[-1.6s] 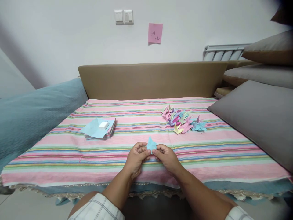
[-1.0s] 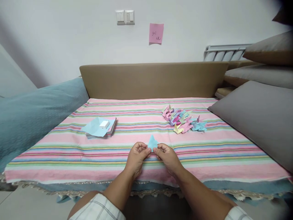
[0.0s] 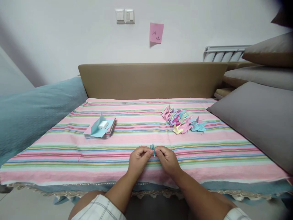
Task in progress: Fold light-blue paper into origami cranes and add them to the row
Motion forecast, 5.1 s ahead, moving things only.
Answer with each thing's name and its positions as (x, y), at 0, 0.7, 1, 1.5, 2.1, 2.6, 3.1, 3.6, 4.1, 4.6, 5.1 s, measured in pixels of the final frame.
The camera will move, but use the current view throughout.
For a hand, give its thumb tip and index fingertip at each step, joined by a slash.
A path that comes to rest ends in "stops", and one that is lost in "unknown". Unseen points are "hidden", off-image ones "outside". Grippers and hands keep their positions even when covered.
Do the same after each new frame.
left hand: (152, 150)/(152, 154) (152, 149)/(151, 152) (152, 151)/(153, 150) (152, 152)/(154, 150) (152, 150)/(151, 151) (152, 150)/(153, 153) (151, 149)/(151, 156) (153, 150)/(152, 159) (150, 146)/(153, 158) (148, 144)/(156, 151) (147, 144)/(156, 149)

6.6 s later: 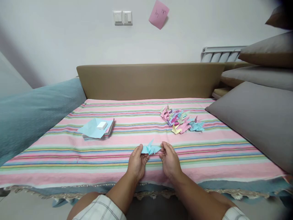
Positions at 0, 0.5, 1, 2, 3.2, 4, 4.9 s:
light-blue origami crane: (151, 149) (150, 148) (182, 117) (200, 125) stops
light-blue square paper sheet: (95, 128) (95, 128) (95, 128) (95, 128) (93, 129) (93, 126) (154, 138)
left hand: (144, 144)/(143, 148) (145, 145)/(145, 147) (141, 143)/(145, 149) (144, 142)/(145, 149) (98, 142)/(98, 135) (85, 123)/(88, 123) (143, 152)/(148, 149)
right hand: (164, 143)/(163, 143) (156, 146)/(156, 148) (190, 118)/(188, 120) (206, 124)/(205, 126) (178, 139)/(177, 138) (175, 138)/(173, 139) (178, 137)/(176, 138)

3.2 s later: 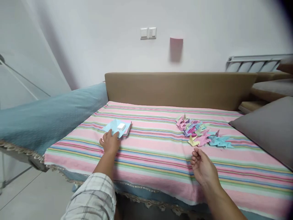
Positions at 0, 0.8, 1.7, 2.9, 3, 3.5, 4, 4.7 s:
light-blue square paper sheet: (116, 127) (116, 125) (173, 144) (165, 158) (166, 163) (164, 159) (164, 155) (163, 155)
left hand: (118, 140)/(119, 133) (110, 121)/(112, 122) (160, 156)/(164, 154) (151, 161)/(157, 161) (150, 162)/(158, 162) (149, 163)/(150, 164) (152, 159)/(148, 161) (151, 158)/(153, 153)
right hand: (197, 149)/(195, 149) (194, 149)/(191, 149) (197, 148)/(195, 148) (177, 174)/(171, 159) (178, 171)/(172, 159) (181, 165)/(177, 161) (178, 160)/(180, 165) (177, 159)/(181, 164)

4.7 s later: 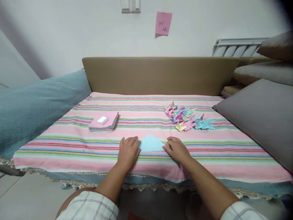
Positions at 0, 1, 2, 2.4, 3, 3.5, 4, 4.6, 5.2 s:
light-blue square paper sheet: (151, 144) (151, 142) (152, 142) (151, 143) (151, 142) (151, 143) (152, 142) (153, 151) (153, 151)
left hand: (139, 148)/(141, 143) (157, 171)/(159, 154) (156, 170)/(159, 154) (155, 170)/(159, 154) (142, 166)/(144, 152) (137, 150)/(138, 147) (136, 149)/(138, 141) (134, 152)/(141, 152) (138, 150)/(143, 144)
right hand: (164, 147)/(168, 150) (159, 153)/(153, 151) (175, 145)/(170, 145) (166, 151)/(161, 152) (166, 152)/(162, 153) (166, 152)/(162, 154) (168, 149)/(166, 142) (173, 154)/(164, 151) (166, 150)/(163, 149)

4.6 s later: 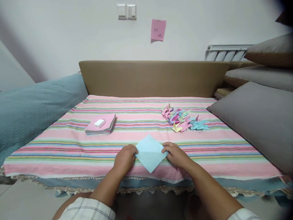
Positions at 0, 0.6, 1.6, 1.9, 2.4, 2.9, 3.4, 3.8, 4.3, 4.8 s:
light-blue square paper sheet: (151, 153) (150, 153) (150, 148) (149, 148) (150, 149) (149, 148) (148, 149) (147, 144) stops
left hand: (131, 154)/(138, 154) (136, 152)/(140, 146) (140, 155)/(145, 152) (140, 155)/(145, 153) (139, 155)/(143, 154) (136, 154)/(141, 152) (135, 155)/(137, 151) (135, 150)/(132, 152) (134, 146)/(131, 150) (133, 146)/(131, 146)
right hand: (170, 155)/(161, 153) (163, 152)/(160, 150) (162, 148)/(162, 153) (159, 152)/(155, 147) (166, 151)/(161, 148) (164, 156)/(158, 147) (164, 153)/(158, 149) (163, 150)/(162, 150) (162, 145)/(163, 148) (162, 146)/(165, 149)

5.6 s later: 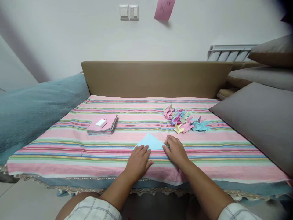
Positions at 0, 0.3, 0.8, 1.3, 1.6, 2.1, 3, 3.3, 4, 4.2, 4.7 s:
light-blue square paper sheet: (149, 142) (148, 142) (149, 142) (149, 143) (150, 143) (149, 144) (150, 143) (150, 144) (150, 143) (150, 143) (150, 148)
left hand: (152, 162)/(153, 151) (152, 162)/(152, 151) (152, 162)/(152, 151) (149, 161)/(147, 151) (141, 157)/(139, 152) (132, 154)/(131, 153) (146, 155)/(150, 151) (139, 154)/(141, 153) (130, 150)/(129, 153) (135, 150)/(133, 146) (130, 153)/(136, 153)
right hand: (164, 146)/(164, 145) (155, 155)/(150, 149) (158, 154)/(154, 151) (163, 153)/(160, 152) (163, 153)/(160, 152) (163, 153)/(160, 152) (163, 153)/(160, 151) (165, 152)/(161, 151) (173, 149)/(170, 151) (168, 148)/(167, 144) (171, 150)/(164, 151)

